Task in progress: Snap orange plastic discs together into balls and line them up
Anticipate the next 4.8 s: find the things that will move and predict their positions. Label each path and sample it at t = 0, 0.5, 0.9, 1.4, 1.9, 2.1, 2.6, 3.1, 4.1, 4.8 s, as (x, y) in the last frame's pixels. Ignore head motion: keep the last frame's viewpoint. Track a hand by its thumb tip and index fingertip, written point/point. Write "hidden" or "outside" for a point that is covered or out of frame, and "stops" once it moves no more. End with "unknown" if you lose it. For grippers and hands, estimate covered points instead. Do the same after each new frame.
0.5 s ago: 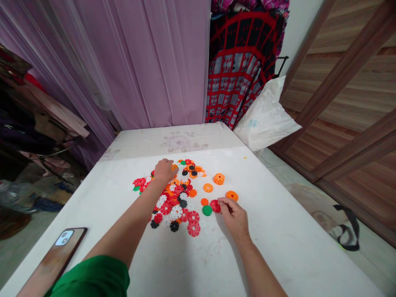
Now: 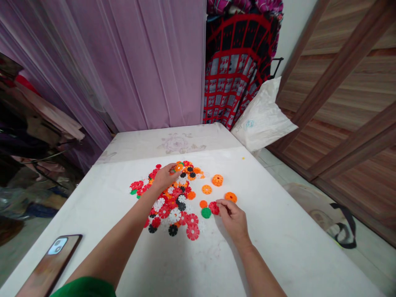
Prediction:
orange plastic disc: (179, 167) (192, 178) (203, 186) (206, 186) (213, 179) (213, 179) (207, 187) stops
left hand: (180, 172)/(177, 166) (193, 176)/(189, 181) (201, 182)/(198, 187) (203, 183)/(200, 188) (212, 177)/(208, 182) (212, 177)/(208, 183) (204, 186)/(201, 190) (203, 188)/(200, 188) (208, 194)/(208, 183) (189, 173)/(189, 168)

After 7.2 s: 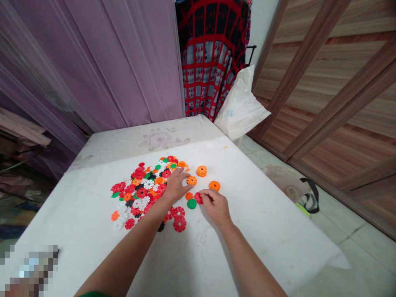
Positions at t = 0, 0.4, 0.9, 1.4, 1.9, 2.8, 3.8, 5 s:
pile of multicolored plastic discs: (148, 191) (148, 191) (148, 191) (148, 191) (148, 191) (148, 191) (139, 194) (143, 196)
left hand: (191, 186)/(190, 177) (191, 186)/(190, 177) (187, 185)/(186, 174) (191, 187)/(190, 178) (192, 186)/(190, 180) (141, 178)/(145, 177) (172, 206)/(171, 190) (176, 179)/(175, 168)

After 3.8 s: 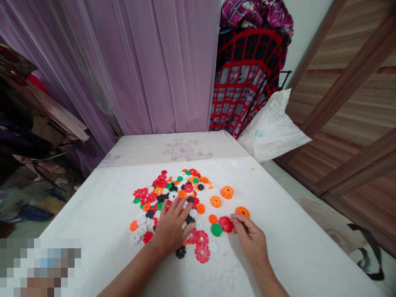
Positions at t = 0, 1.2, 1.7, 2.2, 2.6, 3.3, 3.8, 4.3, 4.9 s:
orange plastic disc: hidden hidden hidden hidden (204, 185) (198, 200) (200, 194) (211, 199) (214, 197)
left hand: (191, 224)/(191, 206) (198, 194)/(197, 181) (202, 204)/(203, 194) (206, 194)/(205, 195) (203, 189)/(204, 181) (200, 207)/(199, 193) (199, 199)/(202, 190) (208, 206)/(209, 197) (212, 203)/(212, 193)
right hand: (232, 219)/(230, 218) (232, 218)/(230, 216) (234, 217)/(231, 217) (241, 202)/(235, 200) (251, 202)/(247, 202) (250, 202)/(248, 201) (251, 206)/(249, 204) stops

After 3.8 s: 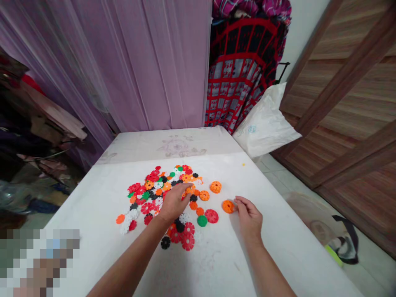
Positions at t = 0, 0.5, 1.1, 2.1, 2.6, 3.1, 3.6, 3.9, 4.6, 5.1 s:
orange plastic disc: (190, 190) (200, 194) (203, 192) hidden hidden hidden hidden hidden hidden hidden
left hand: (188, 194)/(192, 186) (197, 200)/(199, 192) (200, 198)/(202, 188) (132, 197)/(131, 190) (131, 197)/(131, 191) (132, 198)/(131, 191) stops
right hand: (236, 201)/(235, 199) (233, 199)/(231, 199) (235, 199)/(232, 198) (201, 197)/(200, 191) (201, 197)/(200, 194) (198, 198)/(198, 193) (209, 196)/(205, 187) (210, 199)/(204, 190) (205, 201)/(201, 191) (207, 198)/(202, 188)

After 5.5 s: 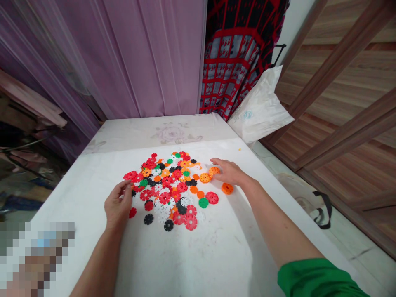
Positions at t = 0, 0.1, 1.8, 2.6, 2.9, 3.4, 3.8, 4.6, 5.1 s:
tall stack of orange plastic discs: (214, 172) (213, 173) (215, 172) (229, 159) (230, 159) (230, 160) (229, 159) (222, 156) (220, 156)
right hand: (216, 175)/(210, 161) (216, 174)/(210, 162) (214, 176)/(209, 171) (227, 166)/(224, 157) (226, 163)/(223, 156) (230, 167)/(233, 160) (230, 165)/(230, 162) (220, 162)/(226, 158) (218, 161)/(226, 153)

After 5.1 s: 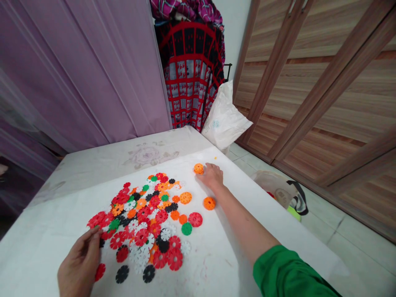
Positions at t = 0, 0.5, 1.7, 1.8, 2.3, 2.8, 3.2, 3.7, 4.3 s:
short stack of orange plastic discs: (186, 198) (186, 198) (186, 198) (186, 198) (186, 198) (185, 197) (185, 198) (191, 191) (189, 192)
right hand: (197, 175)/(204, 164) (197, 171)/(204, 161) (200, 171)/(201, 165) (197, 178)/(195, 175) (186, 208)/(181, 194) (183, 202)/(184, 196) (185, 203)/(184, 196) (192, 197)/(189, 189) (187, 194)/(191, 189)

